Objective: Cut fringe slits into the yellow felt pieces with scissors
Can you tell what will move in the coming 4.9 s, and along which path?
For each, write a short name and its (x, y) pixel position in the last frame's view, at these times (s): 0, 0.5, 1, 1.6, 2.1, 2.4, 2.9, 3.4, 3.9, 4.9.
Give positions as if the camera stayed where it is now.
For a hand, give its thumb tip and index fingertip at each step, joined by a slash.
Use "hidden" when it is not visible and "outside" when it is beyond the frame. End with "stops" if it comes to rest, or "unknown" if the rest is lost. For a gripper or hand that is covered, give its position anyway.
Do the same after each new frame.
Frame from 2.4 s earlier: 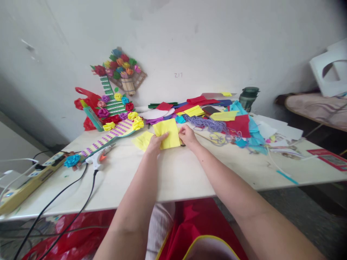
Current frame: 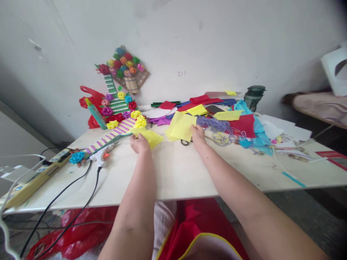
stack of yellow felt squares: (182, 126) (189, 121) (191, 121) (189, 125) (179, 133) (179, 136) stops
single yellow felt sheet: (148, 136) (170, 133) (171, 132) (171, 140) (177, 143) (176, 139) (179, 136) stops
left hand: (139, 134)/(136, 135) (163, 131)/(160, 128) (167, 132)/(165, 129) (163, 135)/(162, 131) (164, 135)/(163, 130) (166, 132)/(166, 128) (166, 131)/(167, 132) (164, 127)/(169, 132) (171, 131)/(171, 135) (169, 129)/(172, 135)
right hand: (191, 125)/(192, 128) (198, 122)/(197, 125) (200, 122)/(199, 124) (193, 122)/(189, 121) (182, 132)/(180, 132) (182, 130)/(183, 131) (186, 127)/(188, 127) (185, 128)/(188, 129) stops

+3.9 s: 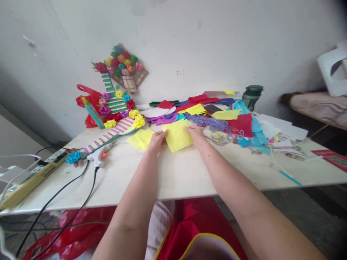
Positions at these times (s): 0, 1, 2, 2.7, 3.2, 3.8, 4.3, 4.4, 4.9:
stack of yellow felt squares: (178, 135) (178, 136) (176, 135) (177, 137) (177, 136) (175, 134) (173, 133) stops
right hand: (184, 127)/(187, 130) (183, 128)/(185, 130) (182, 128)/(184, 126) (179, 133)/(178, 129) (178, 133)/(179, 131) (177, 135)/(177, 131) (175, 136)/(176, 133) stops

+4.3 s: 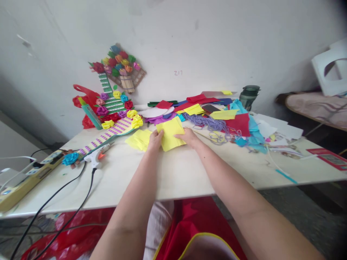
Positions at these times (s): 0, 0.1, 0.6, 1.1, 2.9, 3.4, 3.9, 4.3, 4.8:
left hand: (165, 130)/(166, 130) (164, 130)/(165, 130) (162, 132)/(161, 136) (159, 129)/(160, 134) (161, 127)/(163, 133) (160, 126)/(164, 132) (168, 131)/(169, 131) stops
right hand: (173, 136)/(174, 133) (173, 137)/(173, 133) (172, 138)/(173, 135) (174, 130)/(175, 133) (178, 127)/(178, 131) unknown

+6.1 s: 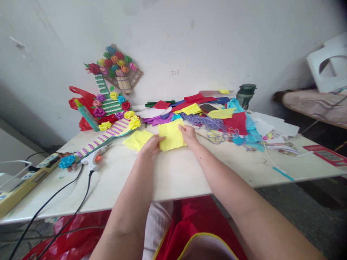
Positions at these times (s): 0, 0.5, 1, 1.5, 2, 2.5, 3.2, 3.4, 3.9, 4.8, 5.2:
left hand: (166, 138)/(169, 134) (167, 135)/(170, 134) (166, 134)/(169, 132) (165, 132)/(168, 131) (163, 131)/(164, 132) (161, 132)/(162, 134) (156, 129)/(162, 132) (163, 126)/(166, 130) (169, 129)/(169, 131) (172, 129)/(170, 131) (168, 129)/(166, 130)
right hand: (179, 125)/(184, 132) (180, 125)/(184, 132) (182, 125)/(185, 132) (180, 126)/(184, 133) (179, 126)/(183, 134) (175, 128)/(179, 135) (172, 128)/(174, 135) (172, 129)/(174, 135) (172, 130)/(175, 134) (173, 127)/(177, 136) (179, 124)/(178, 131)

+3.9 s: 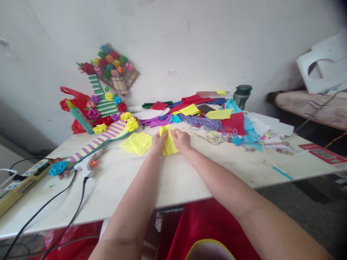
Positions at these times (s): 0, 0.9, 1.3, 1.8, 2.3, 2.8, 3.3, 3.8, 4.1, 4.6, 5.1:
stack of yellow felt squares: (168, 140) (169, 139) (167, 137) (161, 135) (155, 134) (151, 132) stops
black-handled scissors: hidden hidden (178, 141) (176, 138) (175, 138) (171, 139) (168, 141) stops
left hand: (168, 131)/(168, 132) (171, 131)/(169, 132) (167, 130)/(165, 131) (159, 129)/(158, 130) (154, 128)/(153, 130) (147, 127)/(145, 127) (144, 128)/(142, 129) stops
right hand: (171, 131)/(174, 136) (172, 129)/(176, 137) (178, 125)/(177, 132) (180, 141)/(180, 137) (177, 141)/(177, 138) (170, 136)/(169, 141) (169, 139)/(166, 145) stops

